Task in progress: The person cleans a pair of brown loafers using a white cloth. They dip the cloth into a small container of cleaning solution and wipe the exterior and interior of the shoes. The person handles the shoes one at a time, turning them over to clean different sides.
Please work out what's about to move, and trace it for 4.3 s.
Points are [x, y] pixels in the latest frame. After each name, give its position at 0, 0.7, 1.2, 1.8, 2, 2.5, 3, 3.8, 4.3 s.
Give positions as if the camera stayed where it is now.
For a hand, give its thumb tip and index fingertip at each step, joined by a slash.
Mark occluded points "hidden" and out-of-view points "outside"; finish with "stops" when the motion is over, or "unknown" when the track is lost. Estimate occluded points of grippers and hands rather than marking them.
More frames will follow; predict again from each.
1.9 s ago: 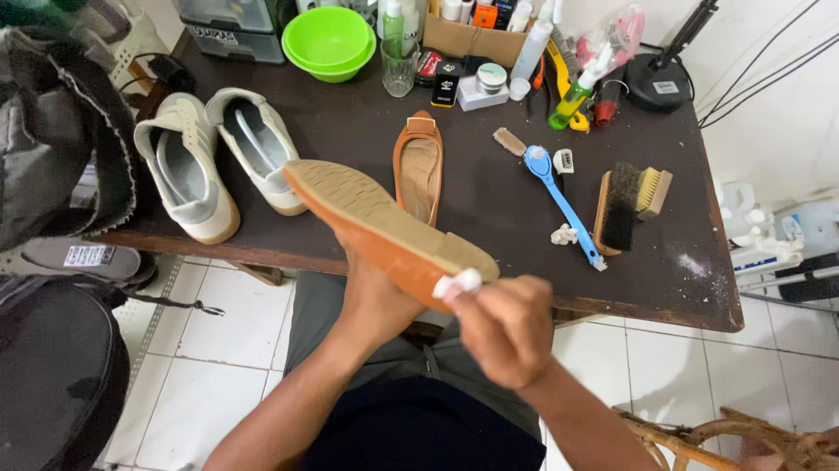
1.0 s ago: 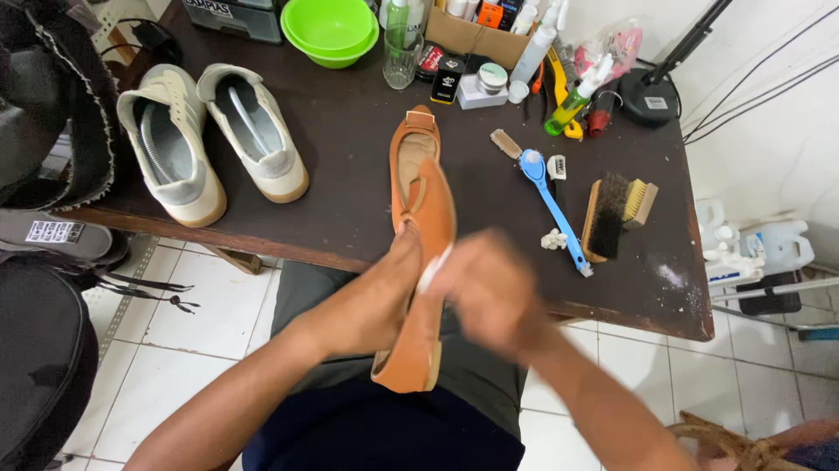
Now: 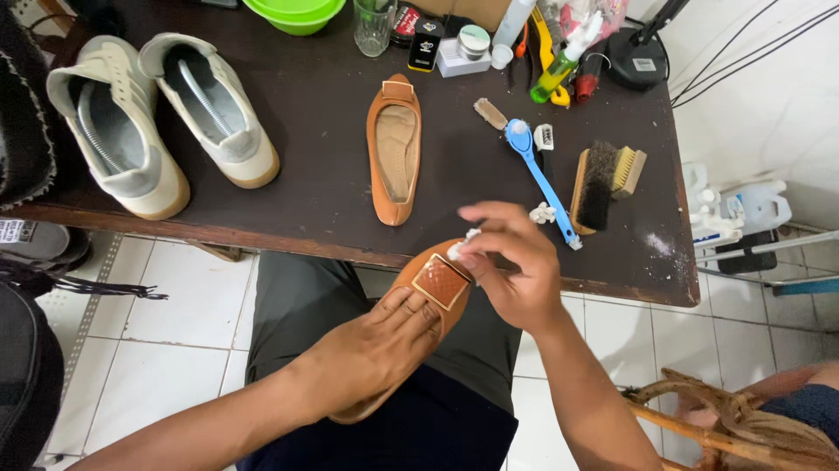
brown loafer with buckle: [413, 321] [418, 321] [411, 310] [342, 131] [338, 119] stops
brown loafer with buckle: [393, 149] [393, 149] [393, 149] [393, 149] [393, 149] [400, 164] [424, 199] [419, 208] [419, 208]
small white cloth: [463, 245] [463, 250] [436, 256] [474, 180] [482, 178] [477, 188] [488, 191] [489, 189] [481, 179]
small jar of cleaning cream: [472, 46] [472, 46] [472, 46] [472, 46] [472, 46] [472, 46] [472, 46] [510, 54] [448, 140]
round white and green jar lid: [473, 38] [473, 38] [473, 38] [473, 38] [473, 38] [473, 38] [473, 38] [516, 49] [453, 134]
left hand: [408, 349]/[439, 324] [406, 283]/[445, 296] [412, 265]/[428, 224] [337, 108]/[317, 71] [356, 97]/[345, 58] [413, 121]/[403, 84] [441, 148]/[428, 115] [516, 66]/[522, 28] [456, 161]/[445, 94]
right hand: [465, 252]/[460, 252] [463, 245]/[467, 250] [445, 262]/[432, 259] [478, 176]/[477, 165] [505, 177]/[488, 170] [483, 193]/[485, 181] [490, 189]/[490, 174] [489, 185]/[493, 179] [483, 156]/[501, 139]

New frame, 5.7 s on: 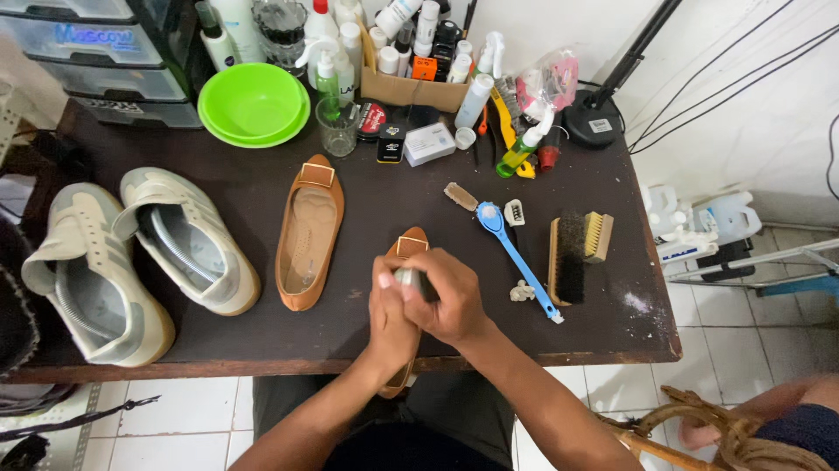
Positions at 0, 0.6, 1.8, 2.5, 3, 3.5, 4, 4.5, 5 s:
small white cloth: hidden hidden [450, 284] [408, 328] [390, 334] [388, 328] [390, 317] [387, 315] [441, 297]
small jar of cleaning cream: [406, 281] [408, 300] [370, 293] [386, 307] [382, 314] [381, 311] [384, 309] [382, 311] [364, 298]
round white and green jar lid: [409, 276] [414, 297] [484, 258] stops
left hand: [379, 281]/[407, 270] [410, 267]/[416, 296] [360, 259]/[390, 289] [367, 273]/[401, 294] [366, 280]/[400, 303] [361, 282]/[399, 303] [364, 282]/[399, 298] [360, 282]/[396, 302] [333, 274]/[375, 282]
right hand: [397, 282]/[395, 258] [406, 323]/[400, 296] [467, 281]/[463, 274] [410, 313]/[405, 311] [387, 311]/[391, 321] [391, 307]/[386, 318] [394, 309]/[388, 312] [393, 311]/[386, 319] [459, 294]/[461, 287]

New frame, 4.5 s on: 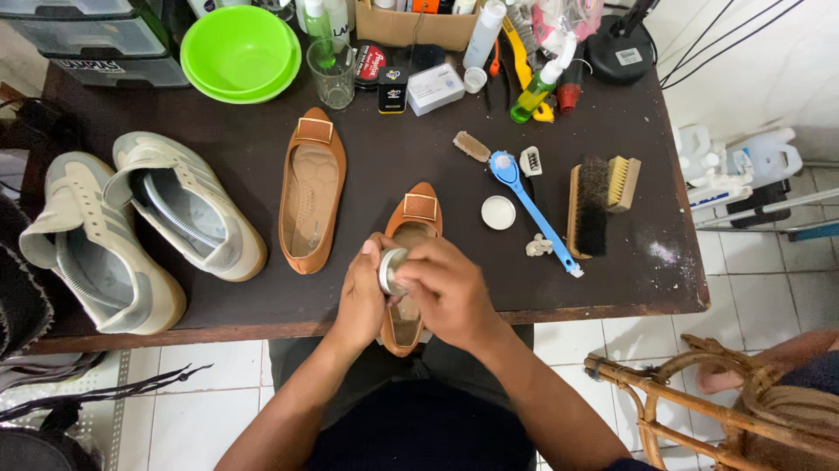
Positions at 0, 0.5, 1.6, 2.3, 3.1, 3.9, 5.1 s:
small white cloth: [397, 275] [454, 254] [469, 264] [477, 263] stops
small jar of cleaning cream: [392, 271] [372, 259] [402, 265] [382, 262] [381, 253] [392, 258] [430, 203]
round white and green jar lid: [498, 212] [498, 212] [498, 212] [498, 212] [500, 213] [399, 255] [435, 202]
left hand: [367, 241]/[407, 260] [339, 234]/[384, 241] [365, 240]/[408, 245] [353, 237]/[395, 244] [350, 229]/[395, 236] [362, 227]/[401, 250] [410, 237]/[405, 196]
right hand: [402, 271]/[395, 279] [473, 250]/[475, 242] [431, 250]/[430, 258] [558, 250]/[552, 252] [520, 228]/[487, 208] [397, 271]/[381, 260] [424, 196]/[425, 185]

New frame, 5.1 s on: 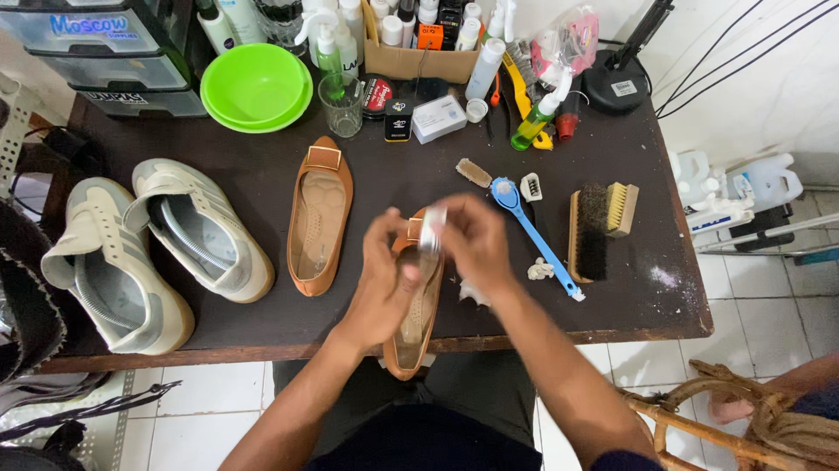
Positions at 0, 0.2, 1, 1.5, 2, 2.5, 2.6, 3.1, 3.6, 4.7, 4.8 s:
brown loafer with buckle: [414, 296] [413, 295] [418, 293] [398, 328] [398, 334] [403, 342] [405, 340] stops
small white cloth: [472, 292] [472, 292] [478, 290] [465, 272] [431, 288] [412, 288] [403, 287] [413, 277] [401, 287] [428, 269] [413, 267]
small jar of cleaning cream: [431, 229] [455, 123] [444, 113] stops
round white and green jar lid: [437, 228] [456, 119] [445, 107] stops
left hand: [412, 263]/[407, 223] [413, 272]/[379, 231] [418, 259]/[405, 241] [402, 307]/[390, 236] [409, 302]/[413, 241] [422, 315]/[425, 253] [416, 309]/[420, 254] [420, 298]/[422, 246] [428, 304]/[430, 252] [418, 296]/[422, 245] [421, 295]/[423, 244]
right hand: [426, 222]/[427, 212] [447, 126]/[458, 102] [476, 281]/[480, 272] [462, 274]/[482, 265] [438, 290]/[434, 283] [409, 291]/[402, 276] [408, 292]/[403, 286] [419, 279]/[419, 283] [403, 292]/[405, 294] [434, 266]/[432, 269] [421, 268]/[419, 273]

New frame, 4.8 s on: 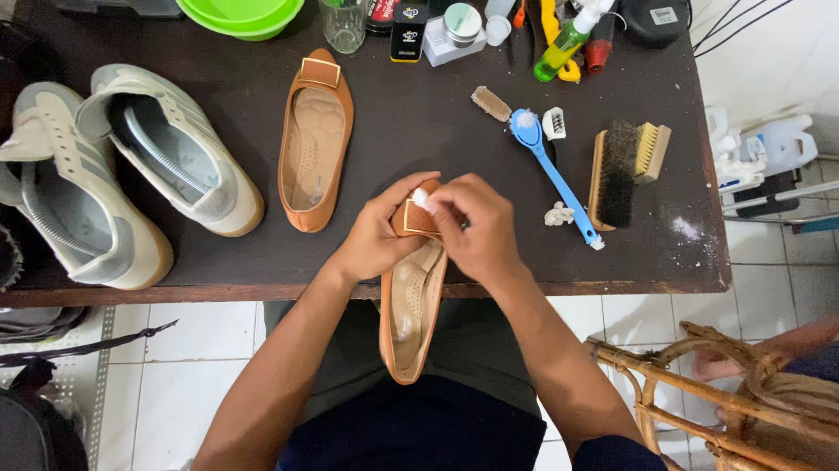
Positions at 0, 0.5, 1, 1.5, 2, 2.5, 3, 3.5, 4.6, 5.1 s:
brown loafer with buckle: [414, 281] [413, 284] [404, 285] [410, 267] [411, 273] [412, 280] [426, 275] [424, 293] [434, 296] [442, 304]
small white cloth: [423, 200] [428, 189] [444, 225] [420, 230] [418, 171] [395, 173] [428, 172] [421, 195] [465, 281] [434, 246]
left hand: [431, 232]/[436, 172] [432, 239]/[437, 183] [423, 237]/[423, 185] [404, 219]/[402, 173] [416, 222]/[403, 179] [427, 234]/[395, 162] [400, 199]/[418, 157] [413, 205]/[430, 181] [415, 202]/[442, 198] [425, 206]/[448, 202]
right hand: [433, 199]/[431, 204] [435, 189]/[437, 187] [447, 227]/[446, 215] [429, 230]/[423, 228] [427, 179]/[426, 173] [400, 163]/[399, 163] [435, 166]/[434, 163] [425, 210]/[430, 201] [470, 277]/[467, 289] [439, 263]/[433, 247]

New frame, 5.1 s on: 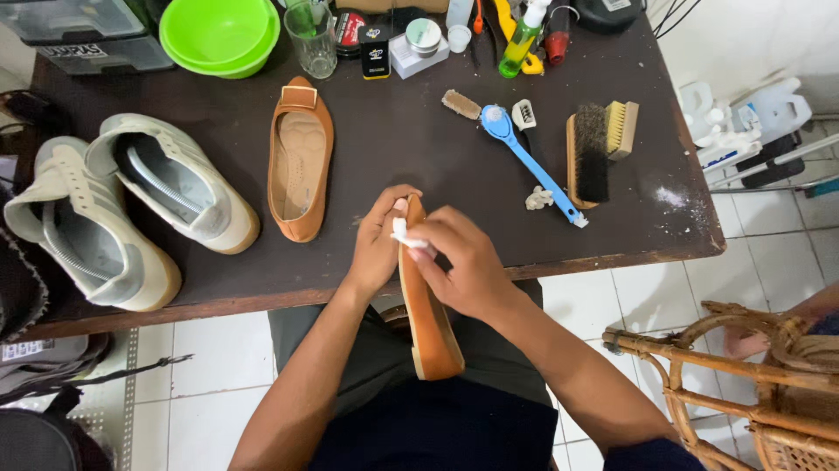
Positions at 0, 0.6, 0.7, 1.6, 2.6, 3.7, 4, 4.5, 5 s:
brown loafer with buckle: [426, 292] [426, 295] [427, 297] [428, 295] [418, 291] [428, 247] [411, 272] [406, 264] [416, 298]
small white cloth: [406, 234] [404, 196] [403, 205] [405, 273] [399, 323] [484, 154] [439, 165] [387, 317] [409, 296]
left hand: [398, 203]/[419, 195] [400, 207]/[420, 195] [396, 207]/[420, 194] [407, 206]/[427, 198] [396, 204]/[417, 196] [354, 278]/[377, 267] [415, 265]/[440, 224] [412, 286]/[417, 258] [413, 296]/[445, 283]
right hand: [412, 249]/[406, 236] [415, 205]/[410, 206] [413, 216]/[406, 216] [419, 272]/[420, 273] [412, 332]/[421, 330] [497, 155]/[492, 153] [452, 169]/[446, 169] [399, 321]/[395, 324] [415, 305]/[413, 301]

